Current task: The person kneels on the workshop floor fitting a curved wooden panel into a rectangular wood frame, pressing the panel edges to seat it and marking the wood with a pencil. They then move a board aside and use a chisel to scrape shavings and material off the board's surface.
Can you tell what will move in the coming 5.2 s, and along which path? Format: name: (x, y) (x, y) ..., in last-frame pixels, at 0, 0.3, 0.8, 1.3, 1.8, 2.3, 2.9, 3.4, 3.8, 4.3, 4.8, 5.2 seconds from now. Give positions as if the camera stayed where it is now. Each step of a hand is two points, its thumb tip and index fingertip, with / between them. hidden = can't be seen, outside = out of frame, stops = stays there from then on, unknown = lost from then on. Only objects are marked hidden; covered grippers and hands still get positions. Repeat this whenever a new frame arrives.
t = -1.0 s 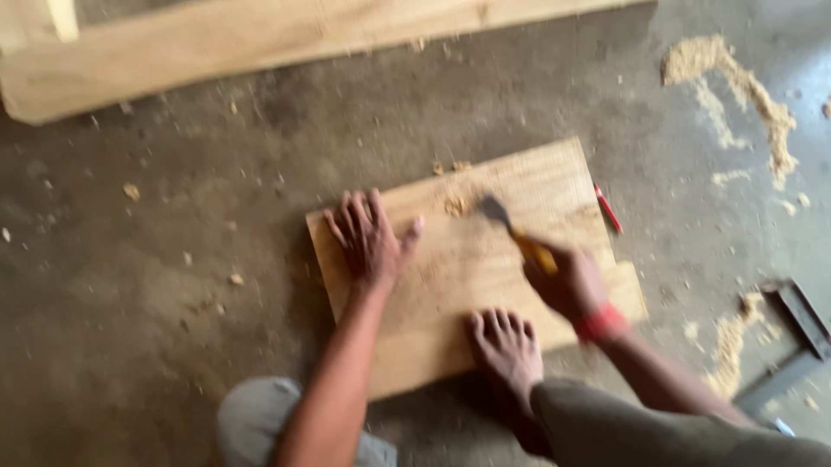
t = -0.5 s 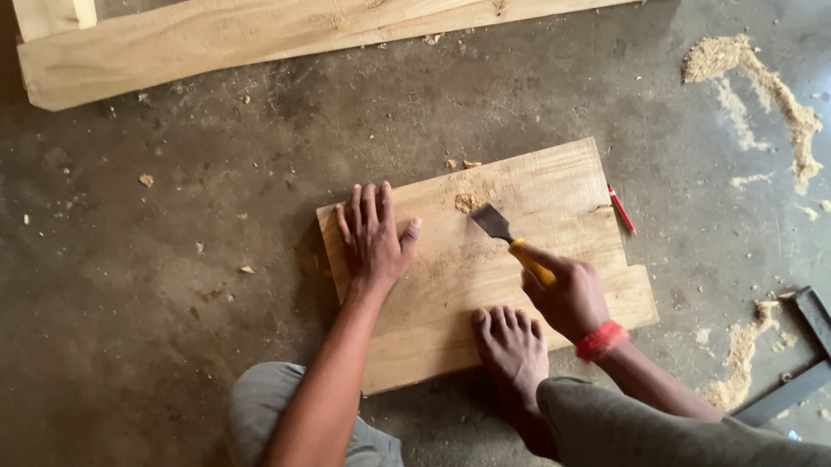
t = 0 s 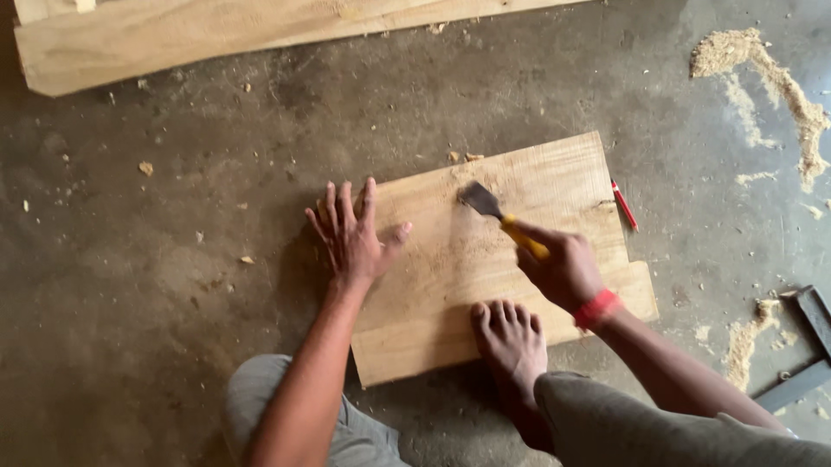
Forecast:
wide chisel with yellow handle: (506, 222) (511, 227) (523, 242) (519, 242) (513, 246) (519, 254) (506, 236) (512, 249) (498, 245) (509, 258) (497, 242) (496, 244)
left hand: (410, 226)/(370, 179) (409, 225)/(368, 179) (412, 226)/(369, 179) (409, 225)/(368, 178) (411, 224)/(368, 178) (410, 224)/(370, 178) (410, 223)/(369, 179) (411, 225)/(369, 179) (403, 219)/(368, 179) (388, 214)/(361, 182) stops
right hand: (526, 258)/(519, 228) (532, 266)/(523, 234) (533, 266)/(524, 235) (536, 274)/(527, 241) (524, 279)/(518, 248) (528, 285)/(523, 252) (526, 274)/(516, 241) (519, 278)/(510, 244) (512, 287)/(507, 253) (513, 280)/(504, 247) (511, 275)/(500, 242) (504, 267)/(494, 234)

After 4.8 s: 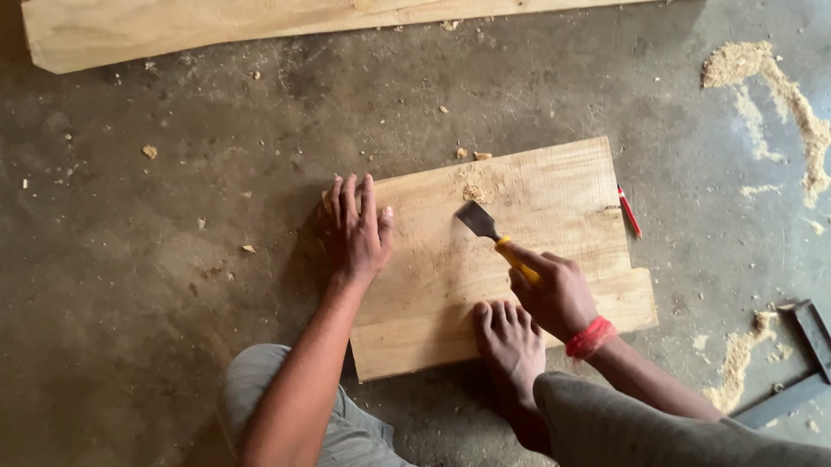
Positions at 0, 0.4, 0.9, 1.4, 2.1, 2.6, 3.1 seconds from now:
wide chisel with yellow handle: (501, 243) (500, 245) (562, 212) (531, 242) (536, 239) (537, 230) (539, 231)
left hand: (389, 208)/(367, 176) (389, 208)/(367, 175) (521, 247)/(512, 220) (474, 221)/(466, 213) (557, 241)/(535, 240) (557, 221)/(539, 228) (560, 218)/(540, 223)
right hand: (513, 276)/(504, 242) (507, 268)/(498, 235) (568, 245)/(570, 212) (542, 271)/(534, 239) (548, 262)/(542, 246) (549, 253)/(550, 238) (553, 252)/(551, 237)

